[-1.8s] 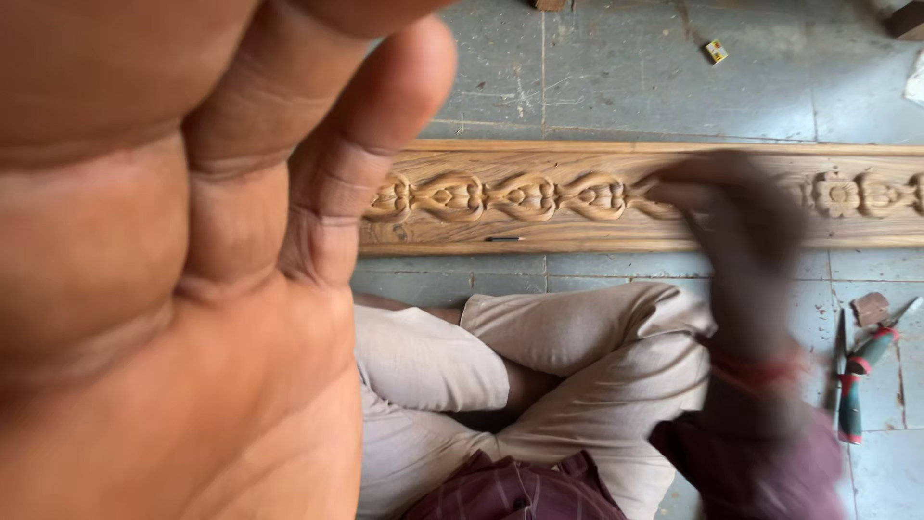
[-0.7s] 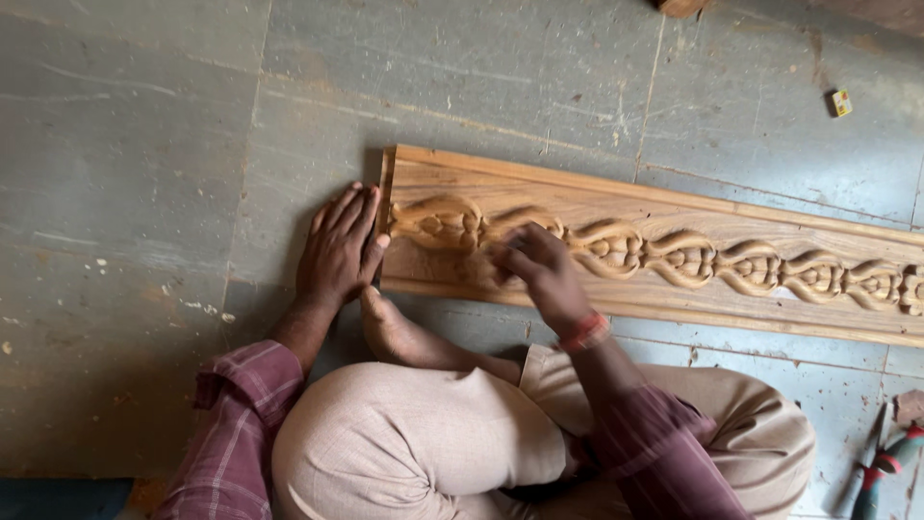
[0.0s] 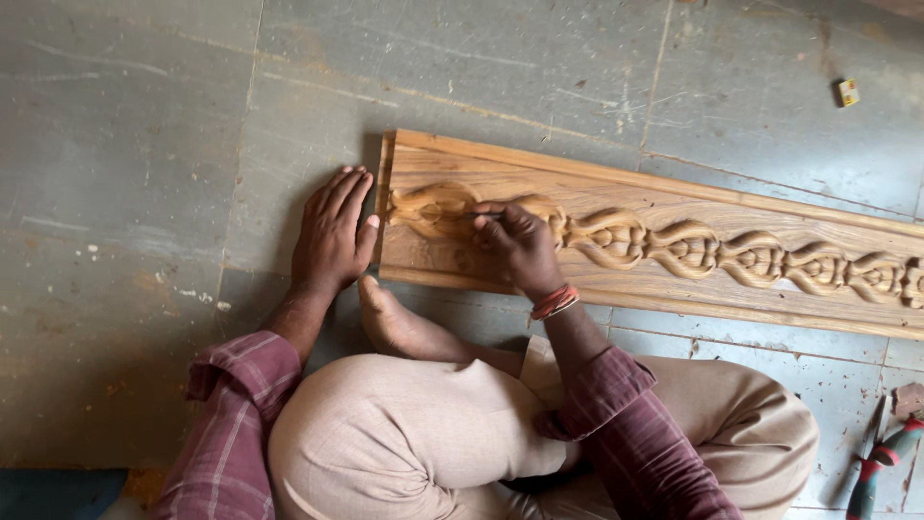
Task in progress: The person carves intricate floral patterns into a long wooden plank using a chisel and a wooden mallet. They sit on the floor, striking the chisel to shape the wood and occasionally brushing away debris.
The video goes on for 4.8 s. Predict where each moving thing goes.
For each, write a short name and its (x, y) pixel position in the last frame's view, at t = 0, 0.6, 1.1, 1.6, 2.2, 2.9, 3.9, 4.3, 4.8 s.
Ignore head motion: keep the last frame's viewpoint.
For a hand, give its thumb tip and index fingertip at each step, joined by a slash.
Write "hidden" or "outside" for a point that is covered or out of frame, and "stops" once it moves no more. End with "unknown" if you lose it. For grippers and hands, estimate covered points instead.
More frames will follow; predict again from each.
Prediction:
short dark pencil: (478, 215) hidden hidden hidden outside hidden outside (542, 296) (487, 249)
left hand: (373, 218)/(366, 174) (347, 313)/(356, 287) outside/(474, 508) outside outside outside outside (522, 315)/(512, 328) (271, 225)/(276, 197)
right hand: (482, 226)/(476, 214) (683, 338)/(659, 334) (668, 472)/(647, 450) outside outside outside (853, 506)/(805, 461) (551, 276)/(539, 259) (487, 249)/(487, 241)

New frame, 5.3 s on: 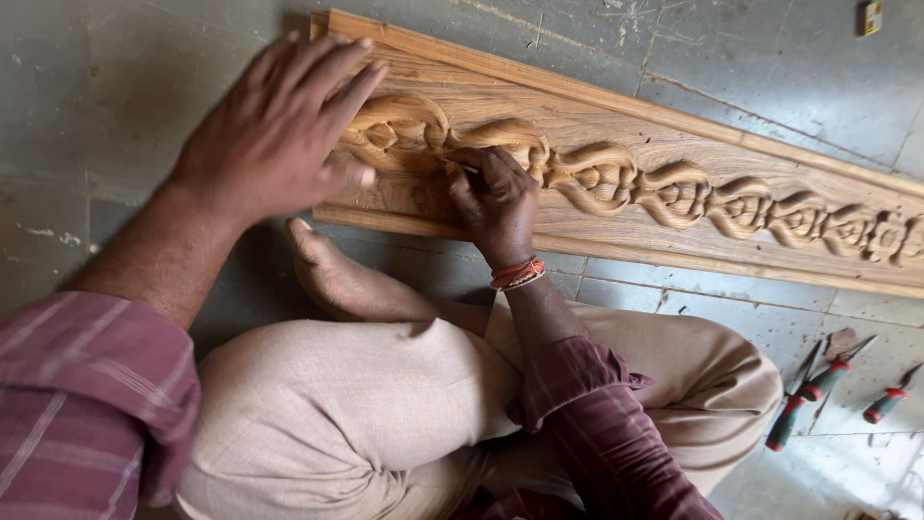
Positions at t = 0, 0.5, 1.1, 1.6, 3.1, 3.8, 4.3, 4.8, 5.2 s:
short dark pencil: (462, 165) (465, 163) (462, 168) (464, 164) (460, 142) (466, 141) (467, 138) (465, 134) (442, 158)
left hand: (378, 169)/(378, 54) (352, 157)/(328, 65) (354, 156)/(332, 66) (353, 157)/(332, 66) (352, 158)/(329, 71) (348, 157)/(330, 70) (352, 156)/(329, 70) (351, 155)/(329, 69) (347, 157)/(321, 67)
right hand: (453, 165)/(457, 158) (454, 163)/(457, 152) (449, 168)/(453, 158) (452, 165)/(457, 155) (445, 142)/(451, 133) (452, 141)/(459, 132) (455, 138)/(460, 128) (455, 133)/(459, 123) (427, 158)/(436, 148)

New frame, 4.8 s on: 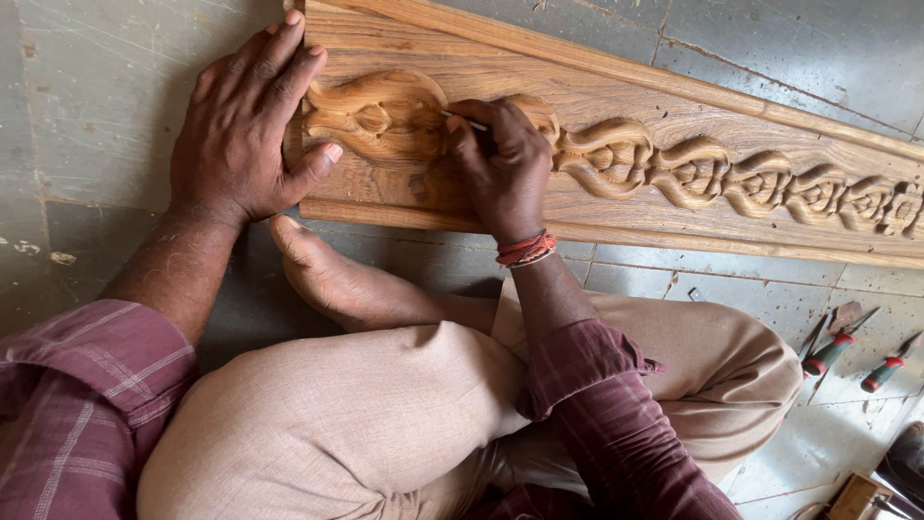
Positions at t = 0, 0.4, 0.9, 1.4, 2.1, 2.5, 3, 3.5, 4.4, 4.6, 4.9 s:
short dark pencil: (465, 120) (441, 148) (388, 168) (331, 150) (335, 149) (349, 145) (352, 139) (360, 139) (382, 148) (397, 157) (436, 171)
left hand: (340, 145)/(312, 48) (336, 147)/(303, 45) (331, 156)/(291, 45) (327, 168)/(287, 51) (326, 173)/(289, 53) (326, 170)/(288, 53) (323, 165)/(288, 53) (325, 162)/(287, 53) (324, 161)/(287, 73) (318, 163)/(286, 81) unknown
right hand: (454, 119)/(459, 108) (425, 147)/(434, 137) (373, 170)/(373, 154) (319, 153)/(324, 138) (319, 152)/(324, 138) (333, 145)/(337, 133) (343, 144)/(344, 131) (345, 144)/(350, 135) (371, 155)/(377, 147) (391, 162)/(392, 157) (423, 176)/(430, 165)

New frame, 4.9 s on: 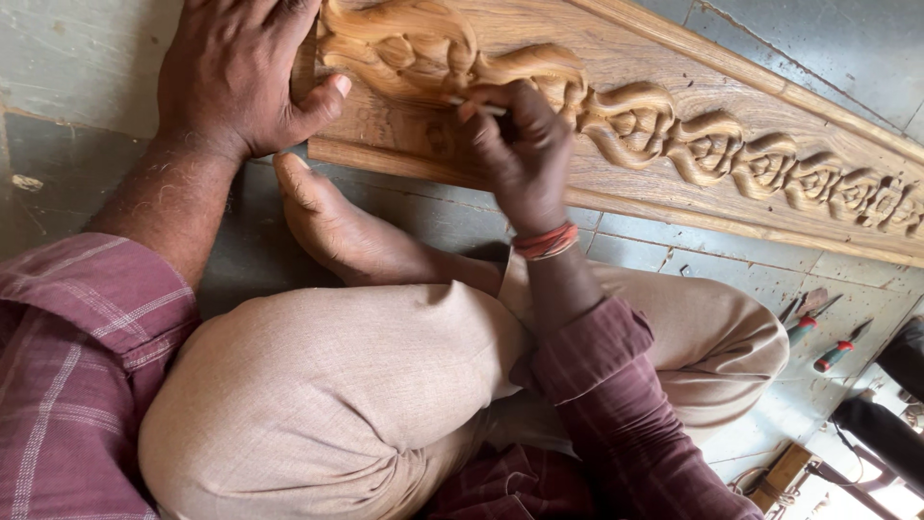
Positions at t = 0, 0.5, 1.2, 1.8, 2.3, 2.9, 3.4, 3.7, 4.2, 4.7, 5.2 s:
short dark pencil: (478, 105) (435, 102) (458, 113) (483, 115) (490, 114) (378, 30) (375, 17) (361, 15) (376, 21) (395, 32) (404, 34)
right hand: (465, 109)/(471, 99) (421, 105)/(425, 90) (449, 114)/(454, 106) (471, 111)/(478, 105) (475, 111)/(479, 104) (376, 37)/(377, 13) (361, 24)/(366, 2) (352, 23)/outside (363, 26)/(366, 4) (383, 34)/(389, 14) (399, 40)/(404, 19)

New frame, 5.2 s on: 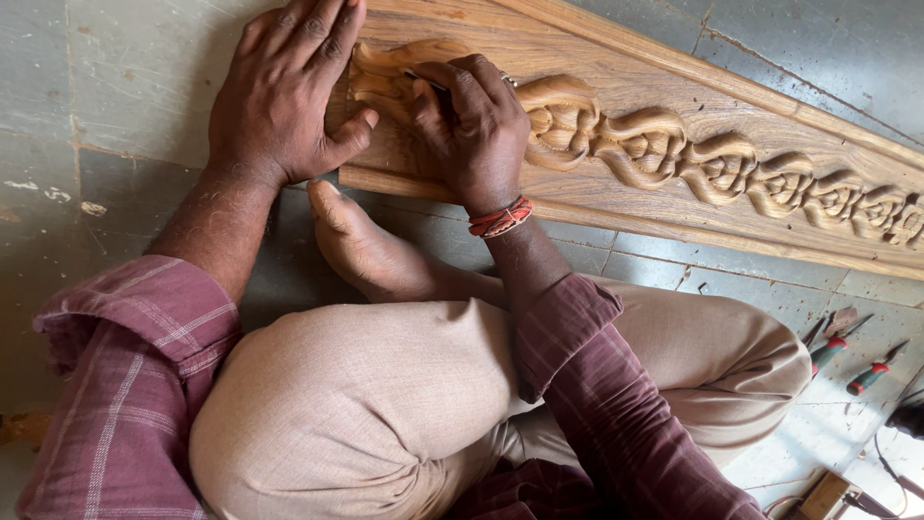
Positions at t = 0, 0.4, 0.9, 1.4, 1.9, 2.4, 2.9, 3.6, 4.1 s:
short dark pencil: (426, 81) (448, 77) (481, 73) (534, 75) (505, 75) (505, 82) (507, 88) (486, 110) (470, 127)
left hand: (377, 117)/outside (375, 112)/outside (375, 115)/outside (377, 111)/outside (375, 113)/outside (375, 112)/outside (374, 112)/outside (367, 114)/(339, 3) (361, 114)/(335, 7)
right hand: (421, 85)/(426, 68) (446, 79)/(450, 66) (477, 71)/(477, 59) (536, 72)/(532, 74) (498, 77)/(500, 63) (495, 80)/(497, 71) (502, 86)/(501, 79) (477, 107)/(475, 96) (468, 131)/(472, 115)

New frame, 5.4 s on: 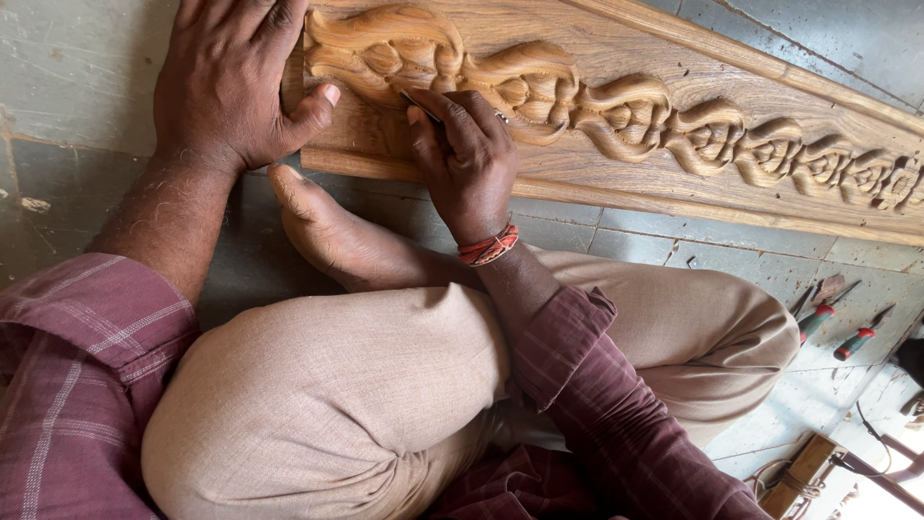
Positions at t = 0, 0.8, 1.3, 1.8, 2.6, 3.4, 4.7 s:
short dark pencil: (420, 107) (434, 55) (437, 57) (442, 57) (461, 66) (463, 64) (450, 60)
left hand: (330, 86)/outside (331, 92)/outside (330, 91)/outside (330, 88)/outside (326, 90)/outside (327, 91)/outside (329, 94)/(295, 9)
right hand: (416, 114)/(421, 91) (427, 59)/(430, 44) (428, 57)/(433, 44) (435, 60)/(440, 51) (457, 63)/(455, 57) (454, 60)/(454, 55) (443, 60)/(442, 53)

